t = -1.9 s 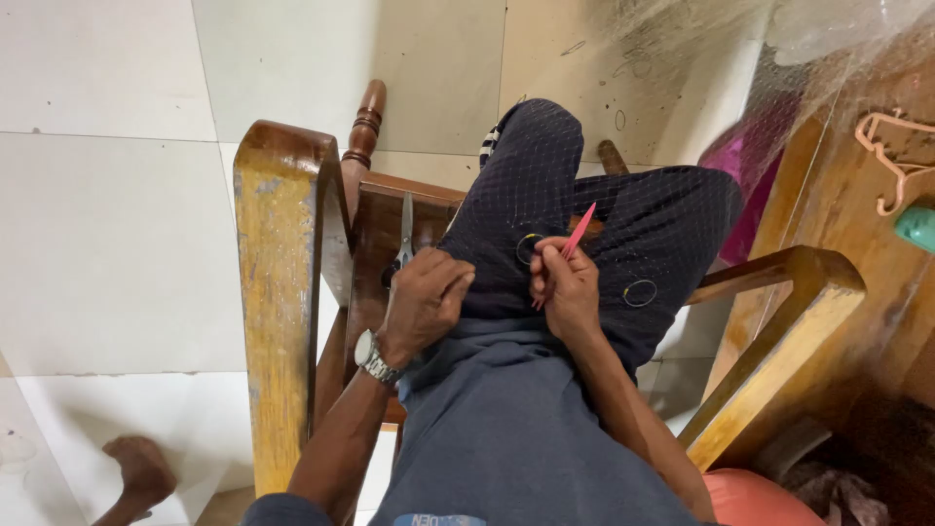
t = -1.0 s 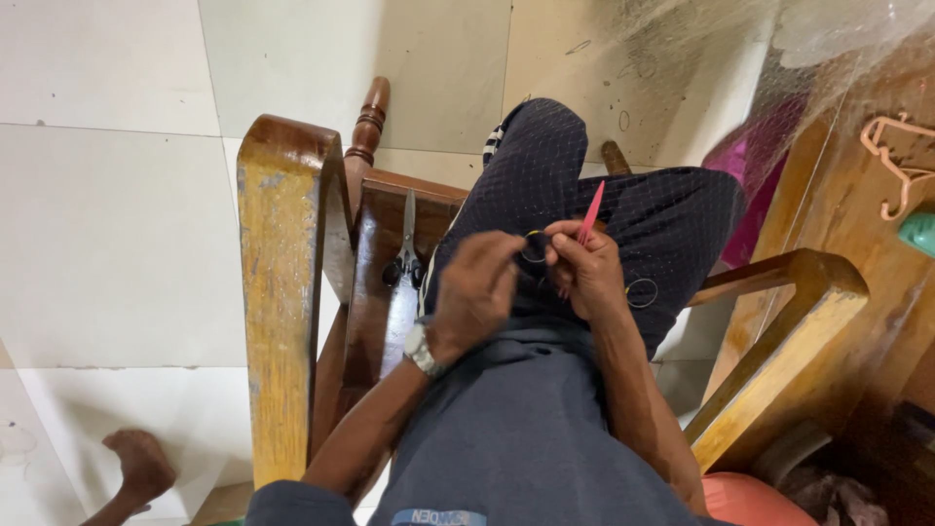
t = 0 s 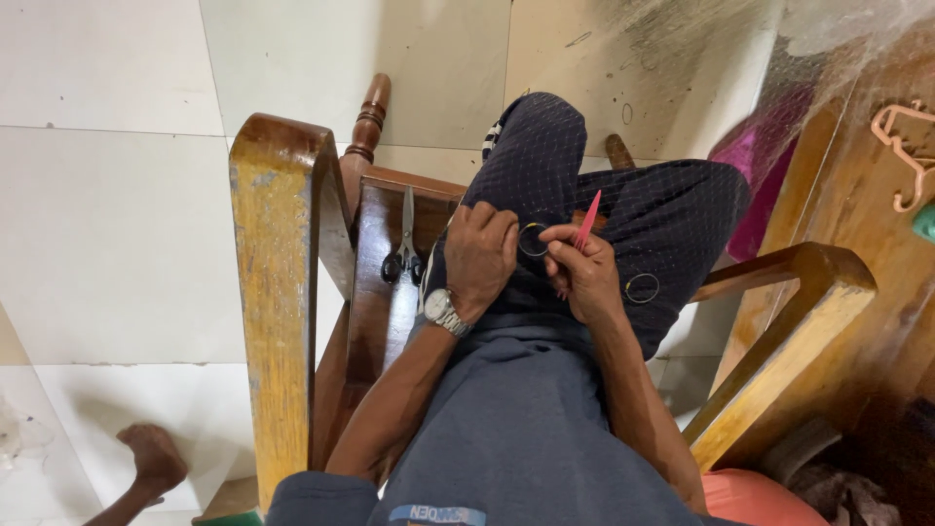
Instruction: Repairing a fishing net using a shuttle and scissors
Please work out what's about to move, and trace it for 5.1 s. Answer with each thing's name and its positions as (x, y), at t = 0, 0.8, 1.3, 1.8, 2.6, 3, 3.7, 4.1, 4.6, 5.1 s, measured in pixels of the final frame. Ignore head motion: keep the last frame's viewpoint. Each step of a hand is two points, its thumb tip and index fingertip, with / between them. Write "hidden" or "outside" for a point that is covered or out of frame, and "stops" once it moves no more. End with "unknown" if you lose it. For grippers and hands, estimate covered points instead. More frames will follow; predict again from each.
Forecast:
pink netting shuttle: (581, 240) (557, 261) (549, 264) (570, 255) (566, 253) (577, 253) (566, 218) stops
translucent fishing net: (646, 172) (635, 167) (626, 160) (634, 158) stops
left hand: (517, 226)/(514, 222) (506, 238)/(501, 241) (508, 242)/(510, 234) (502, 211)/(506, 201) (503, 218)/(503, 209) (512, 232)/(504, 213) (512, 250)/(499, 224) (514, 245)/(512, 227) (512, 246)/(512, 234) (510, 249)/(512, 241)
right hand: (551, 244)/(542, 234) (533, 276)/(522, 268) (531, 278)/(517, 273) (546, 268)/(533, 261) (540, 262)/(528, 252) (548, 257)/(537, 245) (535, 223)/(534, 220) (534, 227)/(535, 228) stops

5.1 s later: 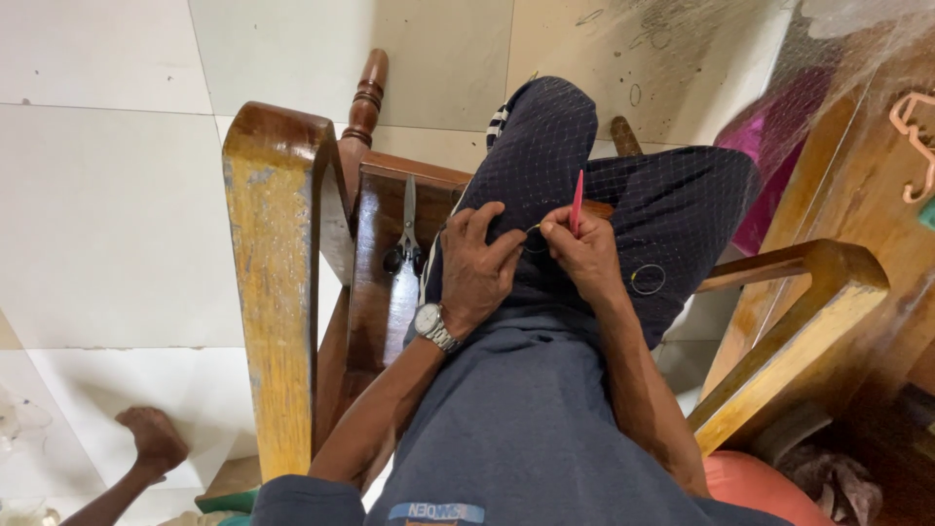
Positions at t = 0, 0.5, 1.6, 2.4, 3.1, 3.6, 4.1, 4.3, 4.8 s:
pink netting shuttle: (576, 216) (575, 215) (598, 236) (710, 104) (597, 118) (574, 53) (448, 114) (455, 117) (482, 128)
black-handled scissors: (408, 234) (408, 234) (409, 223) (408, 239) (370, 337) (370, 340) (399, 304) (416, 283) (494, 272)
translucent fishing net: (653, 159) (655, 160) (658, 157) (745, 102) (712, 86) (726, 56) (673, 85) (679, 92) (688, 152)
left hand: (519, 246)/(521, 237) (518, 244)/(520, 238) (424, 229)/(401, 207) (413, 248)/(406, 237) (375, 323)/(360, 312) (374, 323)/(357, 315) (399, 283)/(389, 278) (421, 267)/(410, 265) (484, 245)/(479, 247)
right hand: (543, 224)/(544, 225) (544, 221)/(544, 225) (589, 246)/(588, 231) (721, 119)/(714, 104) (651, 135)/(623, 118) (614, 58)/(599, 39) (474, 115)/(468, 113) (466, 123)/(457, 118) (545, 295)/(519, 295)

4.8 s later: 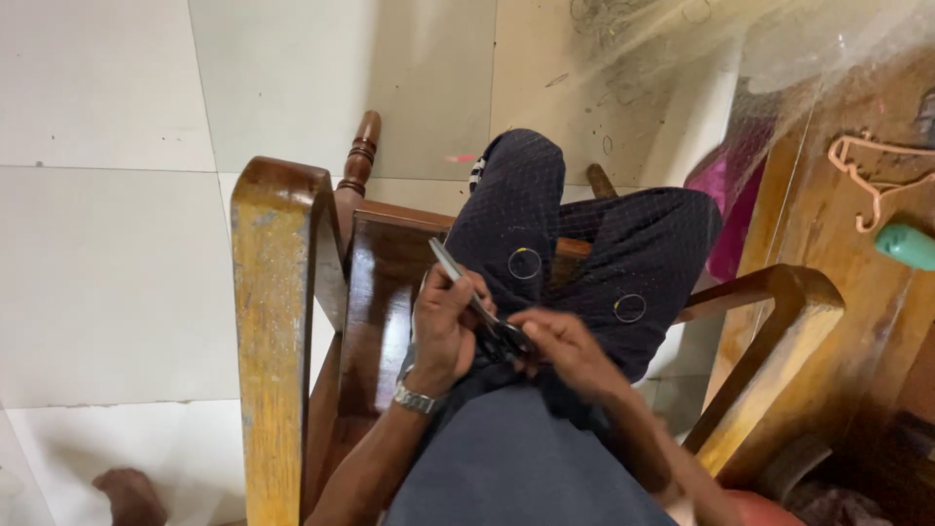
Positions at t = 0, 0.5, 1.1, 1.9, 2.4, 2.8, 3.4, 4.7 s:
black-handled scissors: (479, 302) (541, 341) (558, 332) (527, 320) (528, 318) (529, 320) (518, 311) (515, 310)
translucent fishing net: (643, 175) (643, 175) (635, 200) (626, 197) (619, 194) (621, 196) stops
left hand: (469, 277)/(465, 280) (523, 296)/(528, 296) (503, 297)/(492, 300) (499, 306)/(489, 308) stops
right hand: (530, 325)/(505, 326) (554, 381)/(521, 356) (572, 357)/(532, 341) (540, 334)/(505, 332) (542, 336)/(506, 332) (544, 341)/(508, 333) (523, 330)/(496, 324) (516, 322)/(494, 324)

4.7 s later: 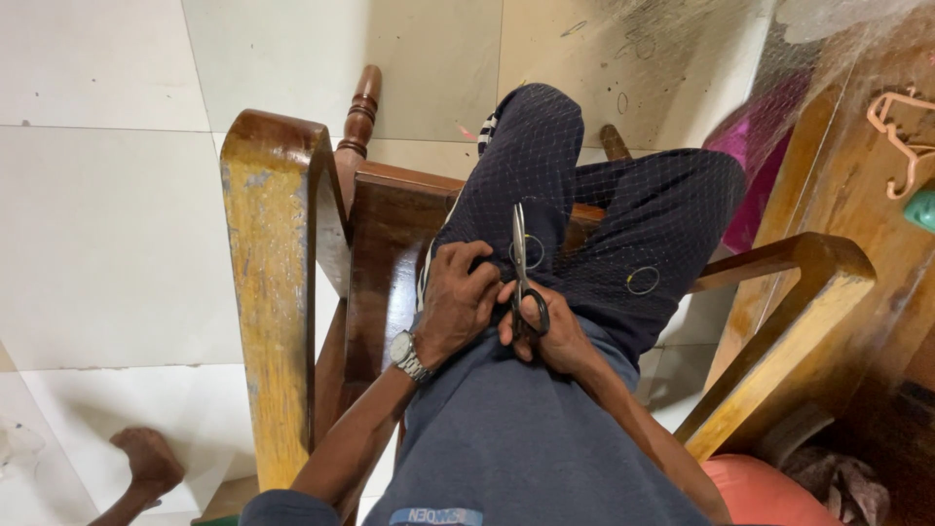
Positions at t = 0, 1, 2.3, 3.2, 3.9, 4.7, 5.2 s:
black-handled scissors: (523, 281) (529, 292) (546, 292) (532, 283) (521, 270) (604, 291) (543, 312)
translucent fishing net: (646, 164) (649, 162) (667, 170) (653, 163) (644, 167) (655, 169) (661, 168)
metal ring with yellow band: (526, 251) (526, 251) (526, 251) (526, 251) (534, 235) (545, 242) (545, 242)
left hand: (502, 281)/(493, 282) (503, 278)/(494, 280) (517, 217)/(518, 212) (517, 216)/(515, 215) (507, 220)/(505, 222) (513, 215)/(511, 214) (511, 220)/(519, 215)
right hand: (524, 293)/(501, 294) (542, 306)/(502, 307) (550, 312)/(519, 309) (530, 309)/(507, 297) (502, 312)/(513, 282) (559, 338)/(574, 284) (527, 365)/(541, 293)

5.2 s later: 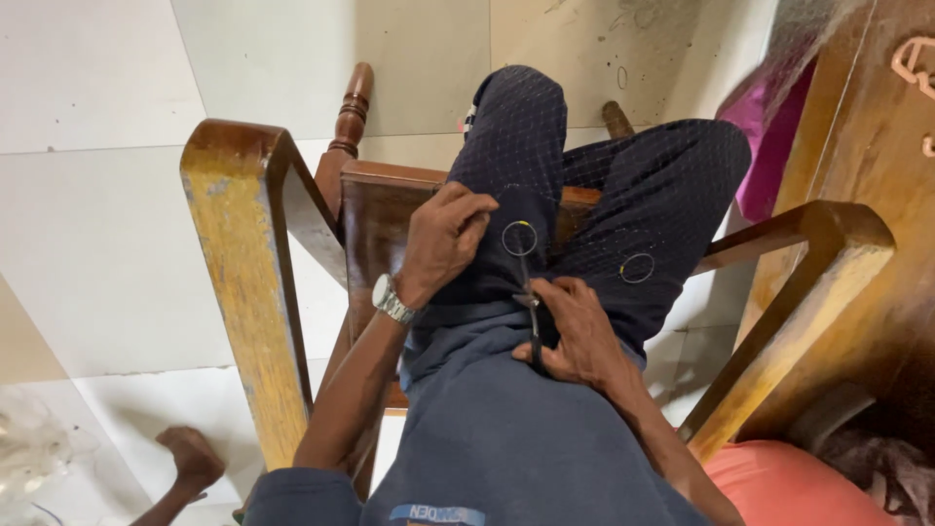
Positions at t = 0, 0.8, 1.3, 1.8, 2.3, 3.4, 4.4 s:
black-handled scissors: (530, 302) (593, 267) (520, 202) (560, 172) (555, 185) (567, 177) (569, 163)
translucent fishing net: (640, 146) (653, 148) (634, 146) (627, 142) (625, 142) (613, 136) (614, 132)
metal ring with yellow band: (519, 238) (530, 235) (516, 237) (519, 227) (518, 235) (512, 223) (510, 220)
left hand: (488, 211)/(496, 205) (512, 238)/(521, 236) (505, 243)/(509, 219) (497, 220)/(508, 195) (516, 225)/(522, 225) (506, 218)/(507, 215) (505, 204)/(503, 207)
right hand: (515, 357)/(528, 283) (546, 302)/(570, 255) (543, 237)/(517, 194) (536, 223)/(547, 186) (530, 238)/(540, 197) (532, 228)/(545, 193) (532, 214)/(552, 181)

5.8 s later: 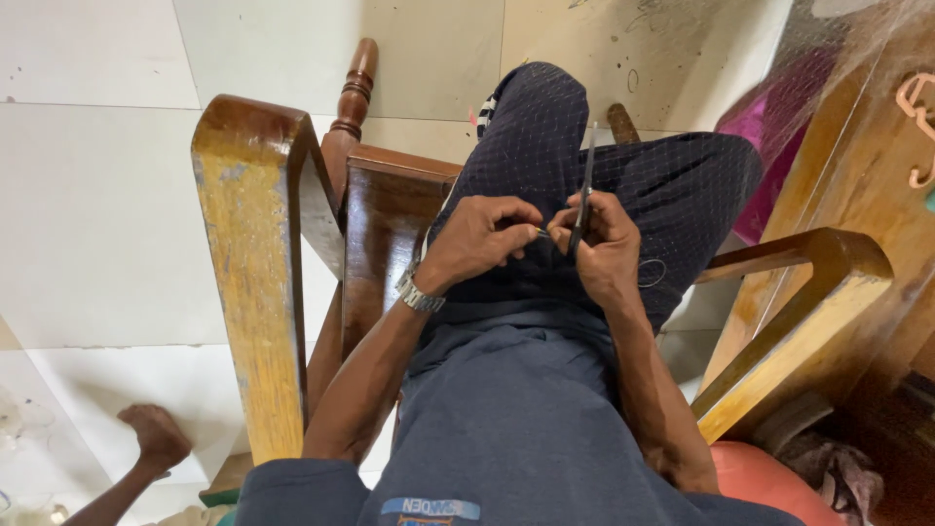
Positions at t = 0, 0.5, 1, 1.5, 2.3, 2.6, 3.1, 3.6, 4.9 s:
black-handled scissors: (586, 193) (583, 185) (644, 204) (615, 304) (597, 289) (590, 279) (581, 263) (582, 261) (573, 263)
translucent fishing net: (652, 146) (664, 154) (683, 163) (681, 170) (675, 170) (677, 173) stops
left hand: (533, 234)/(543, 223) (550, 224)/(542, 225) (547, 212)/(547, 224) (551, 215)/(548, 229) (556, 217)/(557, 235) (556, 227)/(556, 238) stops
right hand: (548, 231)/(569, 200) (556, 228)/(575, 197) (585, 228)/(624, 196) (613, 351)/(615, 292) (617, 339)/(610, 291) (610, 325)/(602, 279) (595, 306)/(583, 255) (588, 299)/(574, 250) (577, 302)/(570, 255)

